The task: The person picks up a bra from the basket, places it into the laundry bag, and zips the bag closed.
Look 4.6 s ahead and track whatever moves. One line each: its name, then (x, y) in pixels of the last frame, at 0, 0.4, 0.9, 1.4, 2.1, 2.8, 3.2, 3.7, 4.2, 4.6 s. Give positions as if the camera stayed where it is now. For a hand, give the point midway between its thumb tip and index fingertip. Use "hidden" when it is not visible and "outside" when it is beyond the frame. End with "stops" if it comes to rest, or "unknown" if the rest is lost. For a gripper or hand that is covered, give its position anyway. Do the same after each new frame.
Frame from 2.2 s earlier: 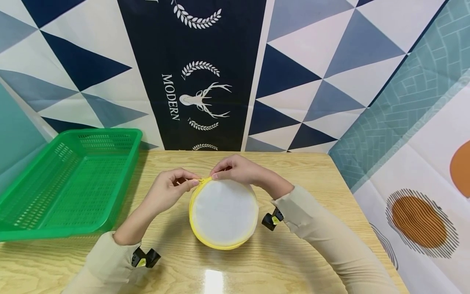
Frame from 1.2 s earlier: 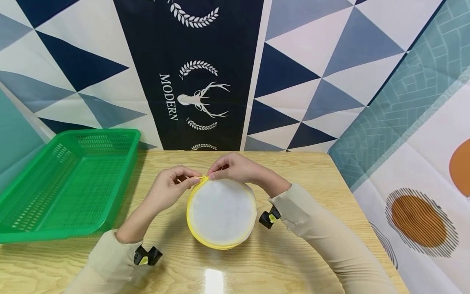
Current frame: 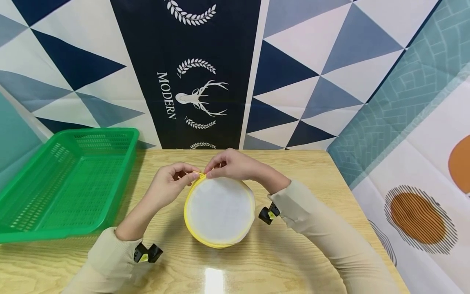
white mesh laundry bag with yellow zipper: (220, 211) (221, 210) (223, 211) (222, 210) (221, 212) (224, 210) (226, 208) (221, 199) (218, 195) (220, 192)
left hand: (206, 174) (206, 175) (202, 179) (204, 177) (203, 177) (204, 178) (204, 176) (208, 164) (212, 158) (218, 153)
right hand: (214, 176) (216, 176) (219, 175) (219, 174) (213, 179) (218, 176) (221, 172) (227, 164) (231, 161) (236, 159)

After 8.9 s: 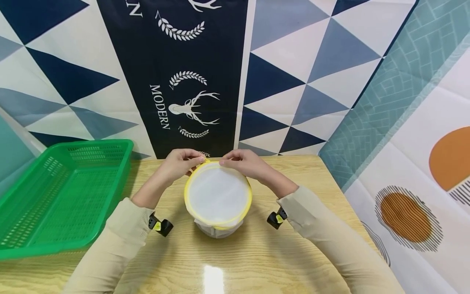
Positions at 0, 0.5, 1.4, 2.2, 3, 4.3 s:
left hand: (212, 159) (215, 159) (219, 159) (222, 159) (223, 162) (221, 163)

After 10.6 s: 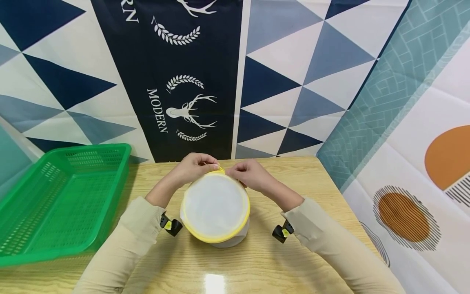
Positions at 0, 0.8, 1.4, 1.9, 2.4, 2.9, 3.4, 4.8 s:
right hand: (234, 176) (237, 178) (235, 174) (238, 176) (242, 176) (245, 176) (248, 176) (236, 178)

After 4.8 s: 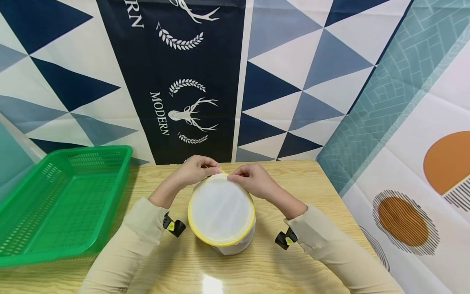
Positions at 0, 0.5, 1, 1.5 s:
left hand: (227, 171) (223, 172) (207, 184) (198, 199)

